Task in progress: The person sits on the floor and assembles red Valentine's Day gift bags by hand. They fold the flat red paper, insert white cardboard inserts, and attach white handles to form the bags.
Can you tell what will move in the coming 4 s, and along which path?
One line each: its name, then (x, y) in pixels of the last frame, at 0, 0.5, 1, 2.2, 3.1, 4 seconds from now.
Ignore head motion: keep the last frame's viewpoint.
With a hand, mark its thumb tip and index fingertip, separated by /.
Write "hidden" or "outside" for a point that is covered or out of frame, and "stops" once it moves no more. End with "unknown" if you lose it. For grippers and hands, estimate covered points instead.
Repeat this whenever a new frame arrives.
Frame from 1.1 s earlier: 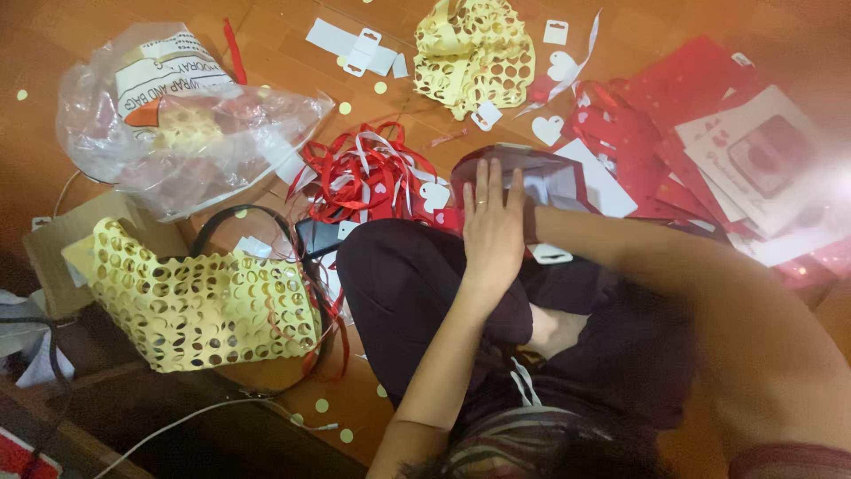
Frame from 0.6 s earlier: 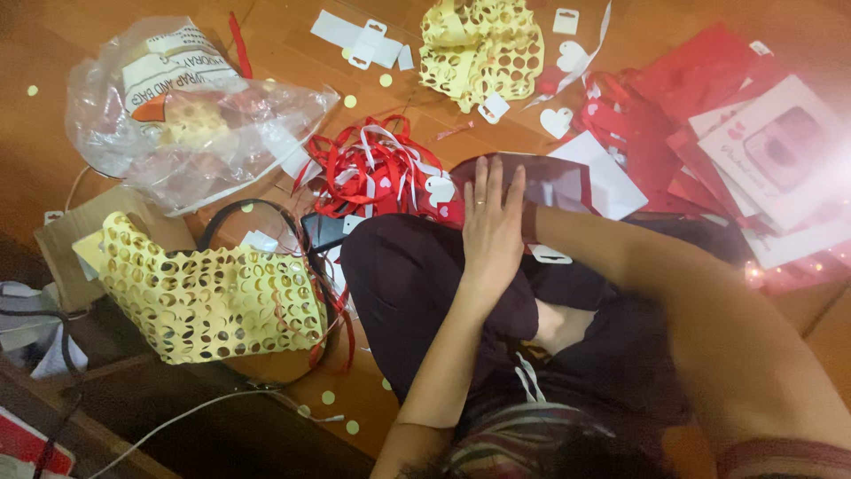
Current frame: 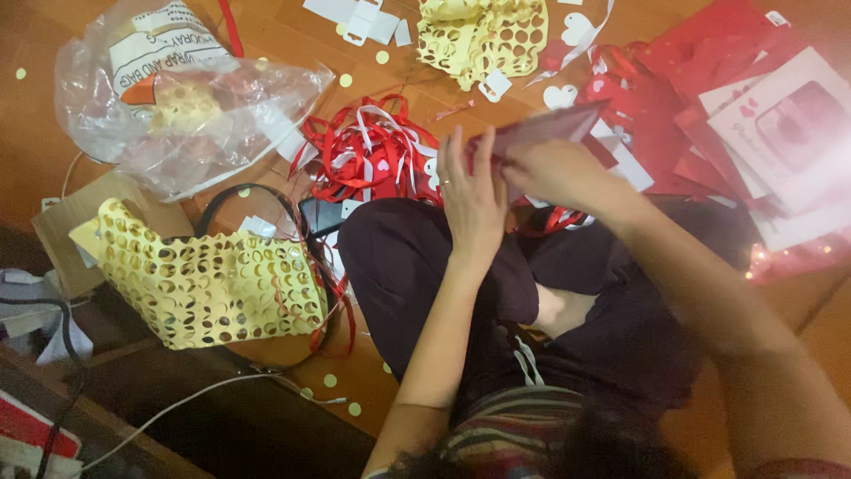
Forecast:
red Valentine's gift bag: (543, 146) (558, 163) (552, 143) (532, 129) (842, 124) (842, 124)
white cardboard insert: (621, 158) (621, 158) (621, 158) (621, 158) (621, 158) (569, 151)
left hand: (493, 177)/(485, 130) (515, 164)/(455, 116) (519, 154)/(494, 120) (494, 137)/(480, 133) (525, 162)/(516, 150) (535, 176)/(527, 156)
right hand: (516, 174)/(522, 169) (582, 178)/(621, 112) (568, 163)/(572, 141) (571, 144)/(583, 113) (709, 100)/(740, 77) (548, 180)/(580, 119)

